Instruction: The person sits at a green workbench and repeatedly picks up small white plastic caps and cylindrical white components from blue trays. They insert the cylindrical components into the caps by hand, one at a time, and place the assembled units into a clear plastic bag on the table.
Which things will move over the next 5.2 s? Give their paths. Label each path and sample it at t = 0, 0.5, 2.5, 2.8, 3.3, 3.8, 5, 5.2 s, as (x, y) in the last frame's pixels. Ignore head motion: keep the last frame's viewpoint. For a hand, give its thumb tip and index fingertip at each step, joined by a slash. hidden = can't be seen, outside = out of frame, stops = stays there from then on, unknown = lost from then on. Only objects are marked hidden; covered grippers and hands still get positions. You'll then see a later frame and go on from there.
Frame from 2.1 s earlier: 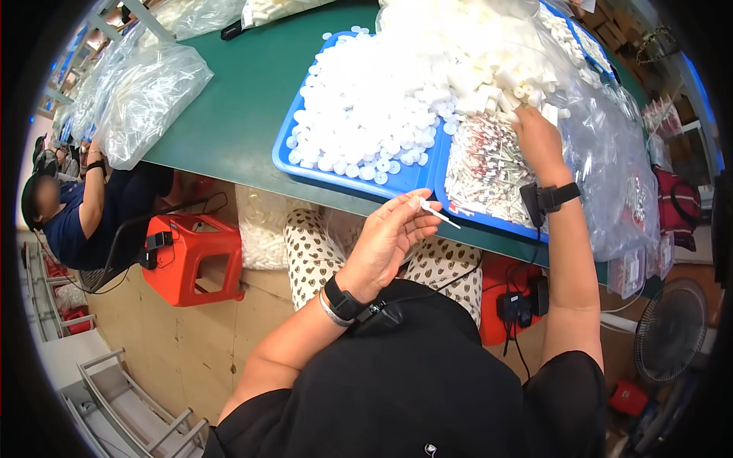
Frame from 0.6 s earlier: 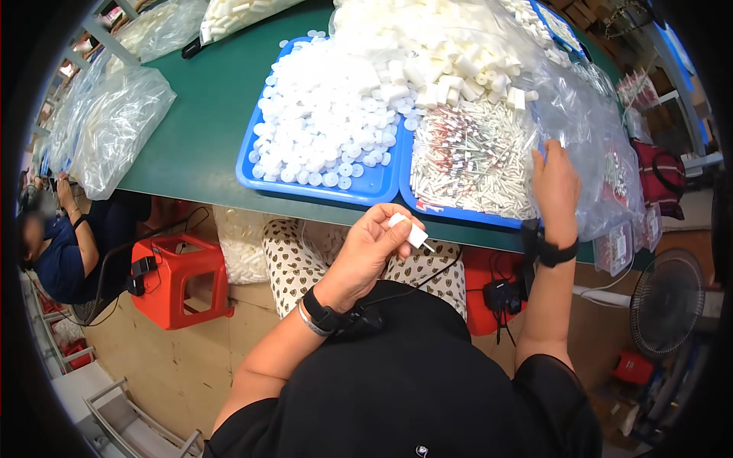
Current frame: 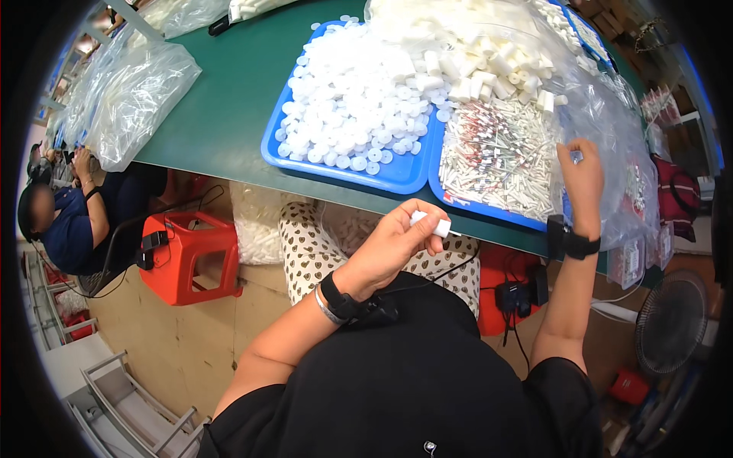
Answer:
white pin with wire and cap: (454, 234) (436, 213) hidden hidden hidden hidden hidden hidden
white cylindrical sleeve: (434, 224) (416, 210) (411, 218) (413, 207) (406, 223) (391, 228) hidden hidden
small metal spring: (576, 156) (456, 210) hidden hidden hidden hidden hidden hidden
left hand: (437, 213)/(444, 220) (409, 193)/(420, 202) (396, 198)/(428, 187) (386, 190)/(424, 179) (378, 192)/(417, 185) (381, 204)/(416, 205) (404, 191)/(408, 183) (400, 158)/(398, 143)
right hand: (559, 148)/(566, 151) (459, 224)/(465, 205) (414, 226)/(416, 211) (411, 218)/(415, 202) (420, 210)/(399, 230) (396, 233)/(397, 234) (514, 180)/(510, 171) (513, 181)/(511, 172)

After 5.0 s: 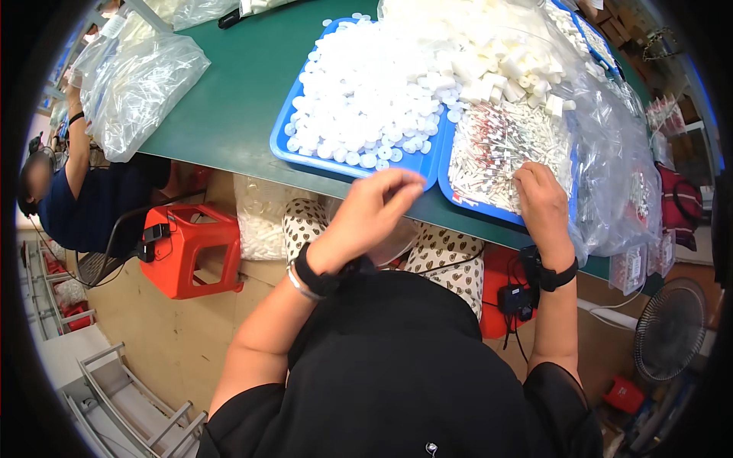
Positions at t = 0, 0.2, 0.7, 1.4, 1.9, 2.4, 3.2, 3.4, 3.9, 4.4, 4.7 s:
round white plastic cap: hidden hidden (426, 147) (443, 192) (441, 195) (438, 193) (438, 194) (438, 195) (447, 204) (441, 199) (436, 193)
white pin with red wire: hidden hidden hidden (466, 205) (464, 204) (462, 203) (464, 202) (464, 204) (457, 206) (447, 204) (453, 209)
left hand: (416, 189)/(420, 182) (412, 156)/(411, 141) (422, 154)/(422, 146) (431, 182)/(454, 188) (428, 183)/(451, 189) (424, 183)/(449, 189) (428, 187)/(445, 189) (427, 188)/(444, 190) (437, 194)/(454, 195) (428, 194)/(445, 197) (426, 188)/(440, 188)
right hand: (524, 184)/(521, 174) (523, 184)/(521, 176) (523, 180)/(521, 174) (480, 212)/(486, 207) (476, 212)/(481, 206) (475, 211)/(480, 209) (476, 213)/(481, 211) (475, 216)/(480, 212) (468, 215)/(472, 216) (457, 208)/(455, 208) (467, 184)/(468, 182)

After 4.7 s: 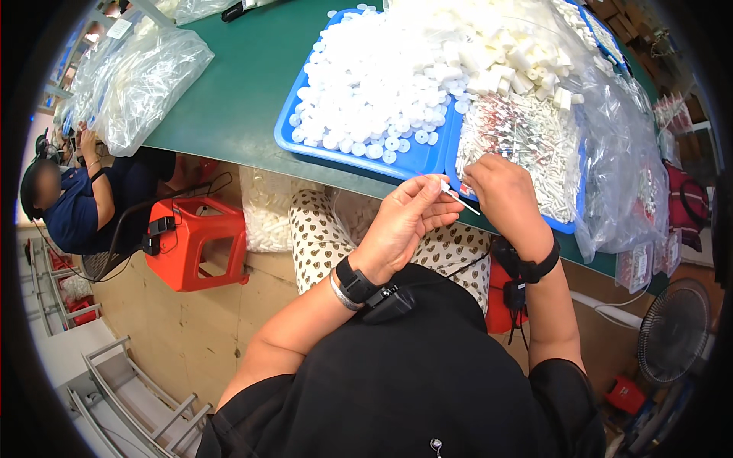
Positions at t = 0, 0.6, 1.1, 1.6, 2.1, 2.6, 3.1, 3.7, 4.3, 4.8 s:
round white plastic cap: (443, 185) (428, 174) (445, 184) (448, 197) (452, 197) (441, 186) (435, 187) (460, 205) hidden hidden
white pin with red wire: (460, 202) (450, 184) (457, 191) (453, 200) (457, 200) (459, 204) (451, 208) (470, 229) hidden hidden
white cylindrical sleeve: hidden hidden hidden hidden hidden hidden (494, 82) (480, 205) hidden hidden
left hand: (433, 180)/(447, 180) (419, 172)/(431, 166) (436, 183)/(445, 174) (447, 198)/(454, 191) (445, 198)/(455, 190) (431, 183)/(444, 181) (423, 182)/(442, 180) (448, 205)/(463, 193) (420, 260)/(420, 247) (425, 242)/(431, 232)
right hand: (475, 177)/(475, 175) (477, 196)/(479, 191) (472, 197)/(471, 194) (455, 210)/(459, 207) (458, 210)/(462, 215) (498, 93)/(499, 86) (498, 90)/(503, 82) (487, 208)/(476, 198) (438, 240)/(432, 243) (439, 247)/(433, 236)

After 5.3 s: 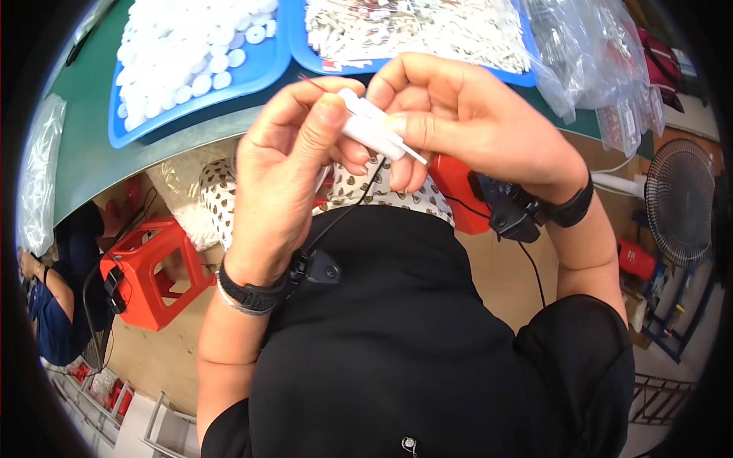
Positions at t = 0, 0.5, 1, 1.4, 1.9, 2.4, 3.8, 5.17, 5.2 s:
round white plastic cap: (347, 98) (336, 113) hidden hidden hidden hidden hidden hidden hidden
white pin with red wire: (389, 135) (371, 143) (343, 159) (321, 160) (301, 142) (317, 134) hidden hidden hidden
white cylindrical sleeve: (373, 137) (356, 141) (329, 145) (291, 146) (273, 144) (290, 140) (318, 147) (314, 159) (313, 160)
small metal spring: hidden hidden hidden hidden outside (340, 123) hidden hidden hidden
left hand: (333, 96)/(354, 88) (326, 118)/(340, 107) (325, 160)/(331, 123) (282, 139)/(290, 124) (253, 127)/(283, 128) (274, 124)/(292, 129) (285, 131)/(327, 97) (277, 138)/(324, 107) (278, 140)/(323, 109)
right hand: (391, 119)/(369, 113) (371, 130)/(363, 126) (345, 146)/(342, 140) outside outside (361, 134)/(348, 106) (319, 160)/(310, 135) (317, 171)/(309, 142) (316, 171)/(308, 143)

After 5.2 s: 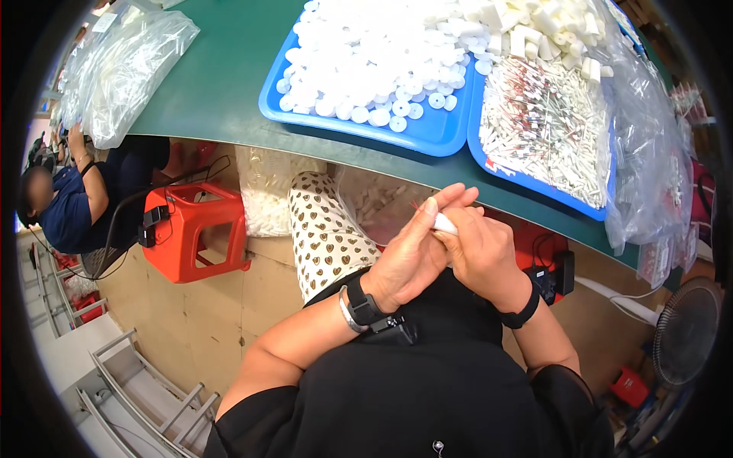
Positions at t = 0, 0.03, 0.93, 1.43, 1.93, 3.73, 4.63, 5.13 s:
white cylindrical sleeve: (443, 223) (442, 224) (417, 229) (354, 208) (355, 219) (361, 209) stops
black cable: (454, 241) (454, 241) (454, 241) (454, 241) (454, 241) (558, 264) (513, 238) (513, 238)
left hand: (425, 195)/(463, 186) (425, 196)/(462, 187) (409, 204)/(428, 215) (342, 188)/(351, 195) (347, 198)/(353, 204) (357, 191)/(362, 196) stops
right hand: (439, 233)/(445, 209) (438, 232)/(444, 209) (413, 235)/(419, 225) (489, 205)/(491, 202) (566, 203)/(561, 195) (670, 355)/(664, 346) (533, 323)/(545, 318) (531, 279)/(550, 274)

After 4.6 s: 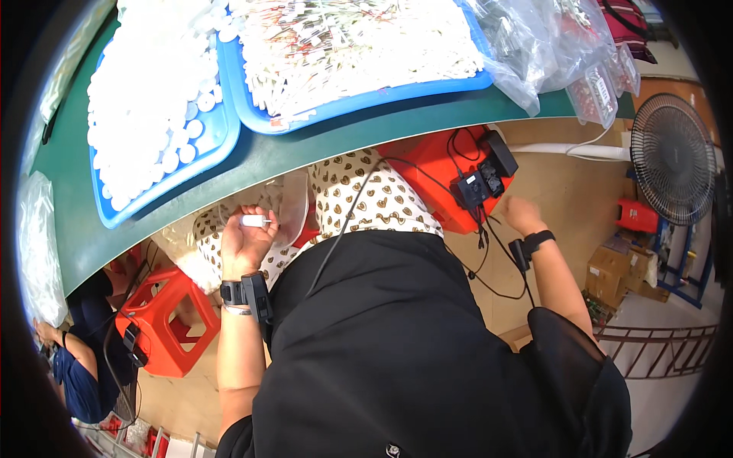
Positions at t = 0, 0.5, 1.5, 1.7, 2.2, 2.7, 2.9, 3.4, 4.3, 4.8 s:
white cylindrical sleeve: (253, 220) (257, 224) (264, 229) (267, 227) (249, 226) (186, 242) (192, 247) (181, 247) (159, 348) (201, 304)
black cable: (376, 165) (376, 165) (376, 165) (376, 165) (376, 165) (405, 212) (426, 209) (295, 248) (285, 262) (259, 270)
red plastic stool: (447, 176) (447, 176) (452, 184) (453, 184) (455, 198) (487, 177) stops
left hand: (241, 207)/(245, 209) (244, 210)/(248, 213) (247, 215)/(253, 218) (252, 211)/(257, 215) (237, 213)/(240, 215) (172, 232)/(176, 231) (178, 236)/(182, 236) (167, 236)/(170, 237) (144, 346)/(148, 346) (175, 297)/(186, 297)
right hand: (497, 220)/(507, 208) (467, 179)/(485, 164) (452, 142)/(458, 131) (460, 151)/(471, 148) (480, 159)/(482, 153) (455, 203)/(451, 206) (488, 184)/(475, 188) (353, 205)/(347, 199) (360, 225)/(365, 225) (333, 204)/(332, 193)

